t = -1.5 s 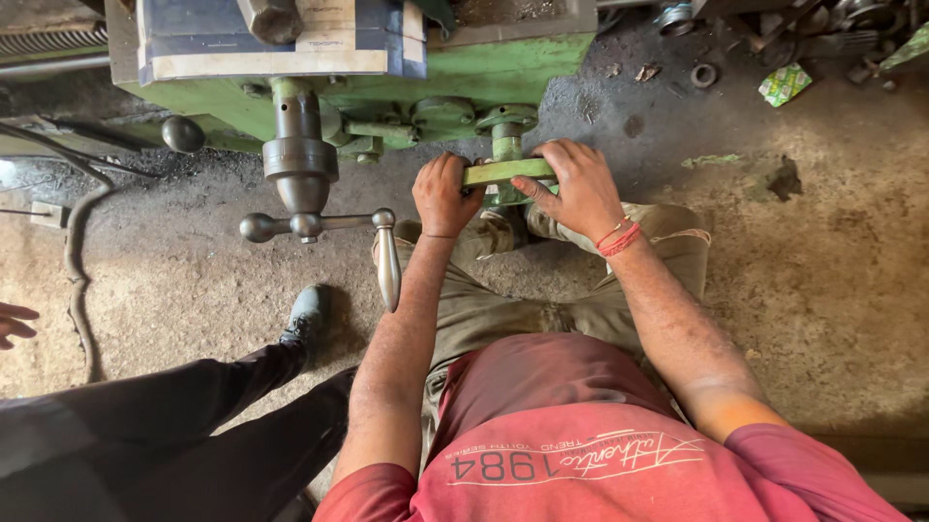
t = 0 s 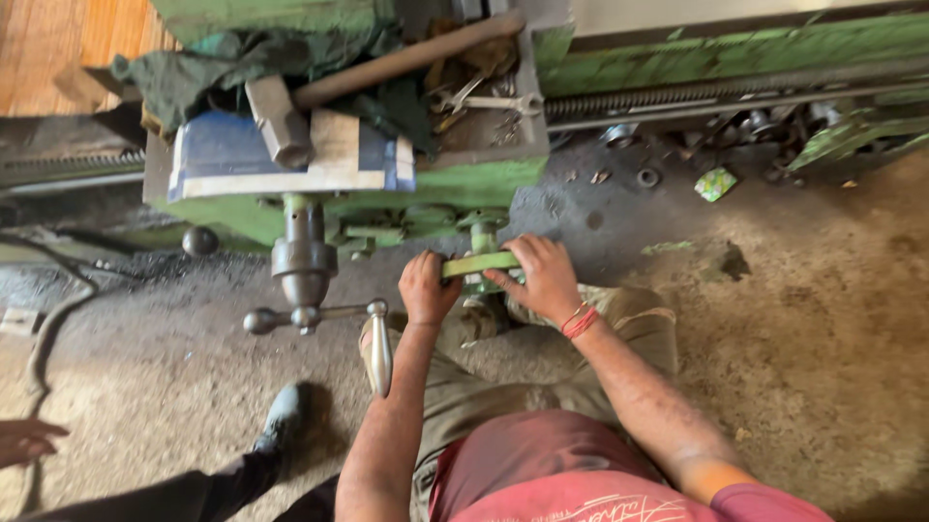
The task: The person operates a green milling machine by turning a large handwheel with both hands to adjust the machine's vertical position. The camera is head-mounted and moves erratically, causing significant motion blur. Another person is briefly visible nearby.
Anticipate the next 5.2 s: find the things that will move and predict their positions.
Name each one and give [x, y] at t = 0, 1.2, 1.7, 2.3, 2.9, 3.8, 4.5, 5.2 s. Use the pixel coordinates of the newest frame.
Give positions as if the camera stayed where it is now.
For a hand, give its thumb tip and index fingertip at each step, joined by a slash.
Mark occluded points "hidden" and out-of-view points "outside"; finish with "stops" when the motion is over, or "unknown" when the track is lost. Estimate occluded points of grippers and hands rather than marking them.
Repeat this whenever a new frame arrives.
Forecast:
green metal handwheel: [485, 268] [480, 275] [477, 277] [473, 274] [464, 275] [474, 272] [469, 274] [466, 269]
left hand: [456, 261]/[442, 265] [452, 274]/[438, 270] [447, 281]/[432, 272] [446, 274]/[433, 266] [442, 271]/[428, 270] [437, 266]/[424, 268] stops
right hand: [486, 274]/[507, 248] [508, 278]/[508, 253] [503, 281]/[504, 255] [498, 279]/[500, 253] [490, 283]/[494, 253] [491, 273]/[501, 251] [488, 275]/[496, 253] [482, 275]/[491, 249]

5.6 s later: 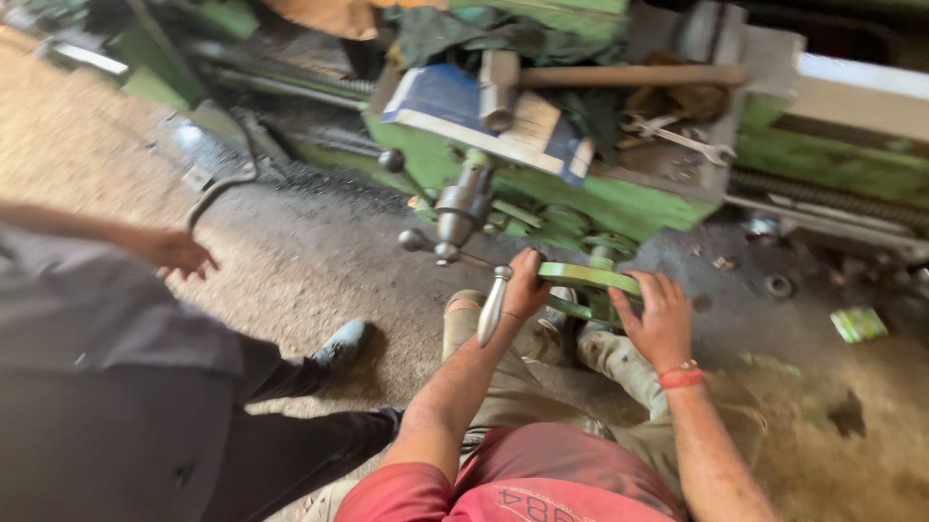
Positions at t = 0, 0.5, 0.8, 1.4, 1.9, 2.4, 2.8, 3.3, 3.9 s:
green metal handwheel: [591, 284] [595, 292] [598, 288] [621, 295] [616, 293] [579, 275] [584, 282] [598, 289] [588, 297]
left hand: [550, 279]/[542, 266] [552, 276]/[541, 270] [553, 280]/[545, 260] [592, 284]/[585, 268] [587, 277]/[575, 270] [565, 274]/[558, 254] [568, 279]/[560, 260] [571, 282]/[568, 263] [545, 289]/[545, 270]
right hand: [610, 291]/[626, 277] [612, 299]/[632, 282] [611, 293]/[631, 275] [606, 293]/[628, 275] [614, 303]/[637, 277] [588, 292]/[610, 263] [597, 300]/[613, 273] [616, 303]/[629, 277] [593, 314]/[611, 287]

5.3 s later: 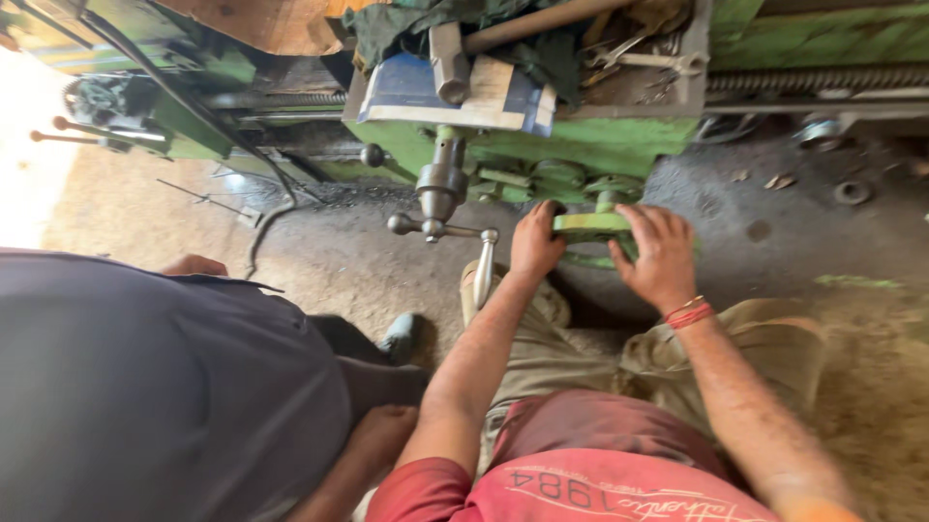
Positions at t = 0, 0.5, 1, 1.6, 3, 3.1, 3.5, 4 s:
left hand: [554, 234]/[556, 210] [558, 231]/[557, 210] [553, 230]/[552, 208] [551, 224]/[552, 205] [544, 235]/[533, 208] [545, 234]/[535, 210] [544, 233]/[535, 210] [550, 236]/[543, 213]

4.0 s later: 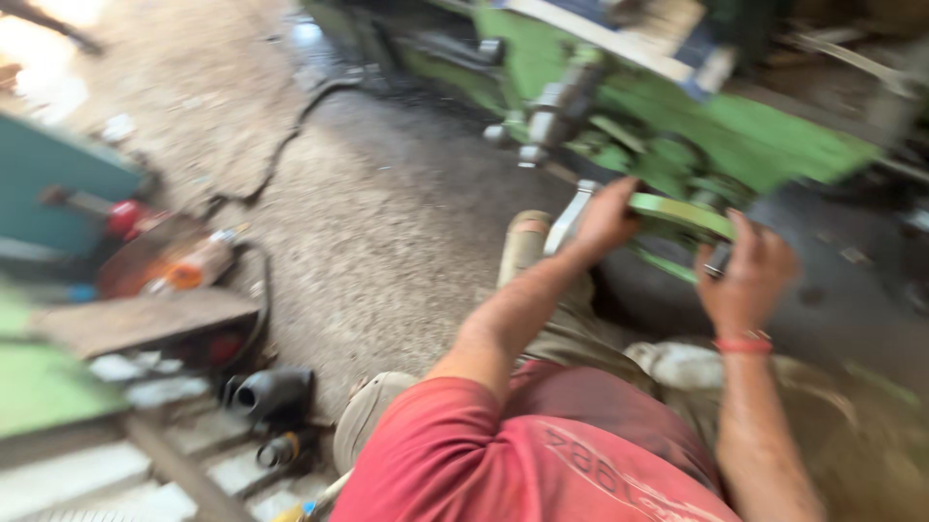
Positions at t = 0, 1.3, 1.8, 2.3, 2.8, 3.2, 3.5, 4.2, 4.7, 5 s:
right hand: [707, 248]/[734, 219] [706, 250]/[728, 222] [693, 254]/[721, 214] [717, 254]/[747, 226] [721, 251]/[746, 226] [721, 252]/[747, 227] [720, 254]/[750, 226] [721, 258]/[749, 227] [696, 261]/[748, 223] [690, 261]/[743, 224]

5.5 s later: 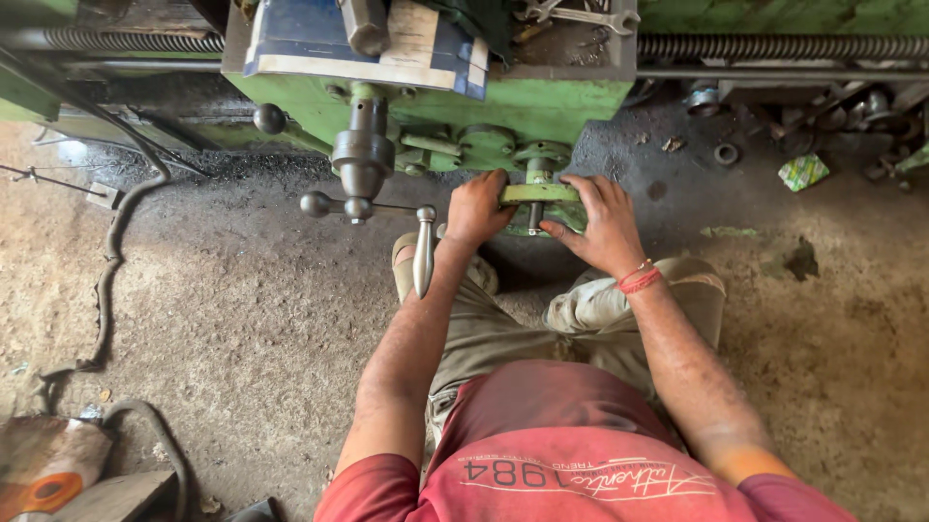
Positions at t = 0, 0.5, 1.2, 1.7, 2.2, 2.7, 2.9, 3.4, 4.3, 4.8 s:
left hand: [515, 203]/[502, 183] [513, 196]/[498, 188] [508, 197]/[494, 194] [506, 203]/[493, 194] [506, 201]/[490, 197] [505, 197]/[489, 197] [504, 194]/[489, 197] [500, 199]/[486, 198] stops
right hand: [540, 225]/[563, 178] [539, 208]/[563, 195] [535, 208]/[566, 191] [532, 209]/[566, 190] [529, 209]/[563, 192] [526, 209]/[560, 191] [526, 209]/[560, 191] [521, 210]/[553, 193] stops

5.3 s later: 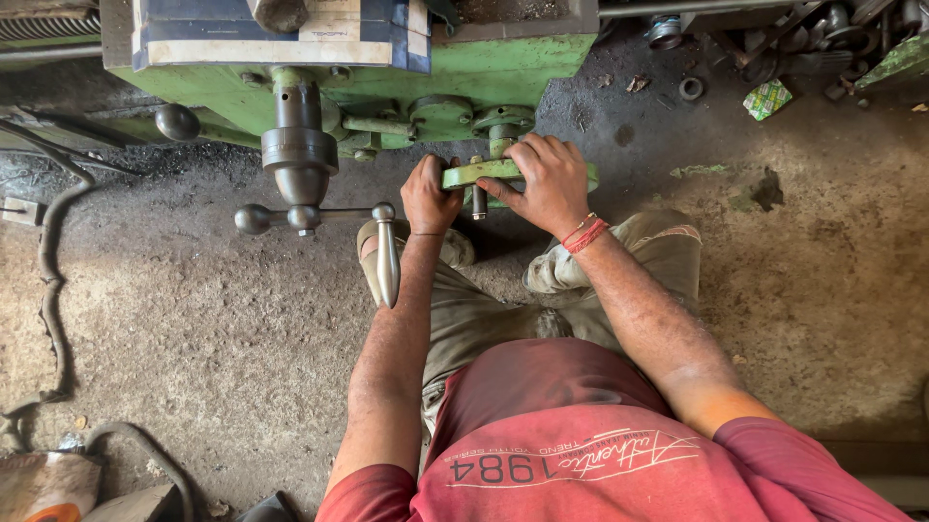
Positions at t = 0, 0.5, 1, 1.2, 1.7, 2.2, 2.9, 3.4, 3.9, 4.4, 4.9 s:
left hand: [458, 168]/[442, 174] [456, 168]/[444, 172] [454, 163]/[439, 169] [452, 162]/[438, 169] [452, 180]/[425, 147] [485, 184]/[464, 135] [475, 189]/[445, 149] [474, 190]/[444, 145] [476, 191]/[448, 145] [467, 190]/[447, 146] [466, 187]/[446, 143]
right hand: [477, 185]/[512, 159] [483, 185]/[516, 155] [487, 183]/[512, 149] [498, 182]/[520, 149] [525, 175]/[552, 156] [522, 174]/[547, 153] [535, 176]/[555, 154] [552, 178]/[572, 162] [553, 177]/[574, 159] [544, 176]/[569, 156] [540, 177]/[564, 160]

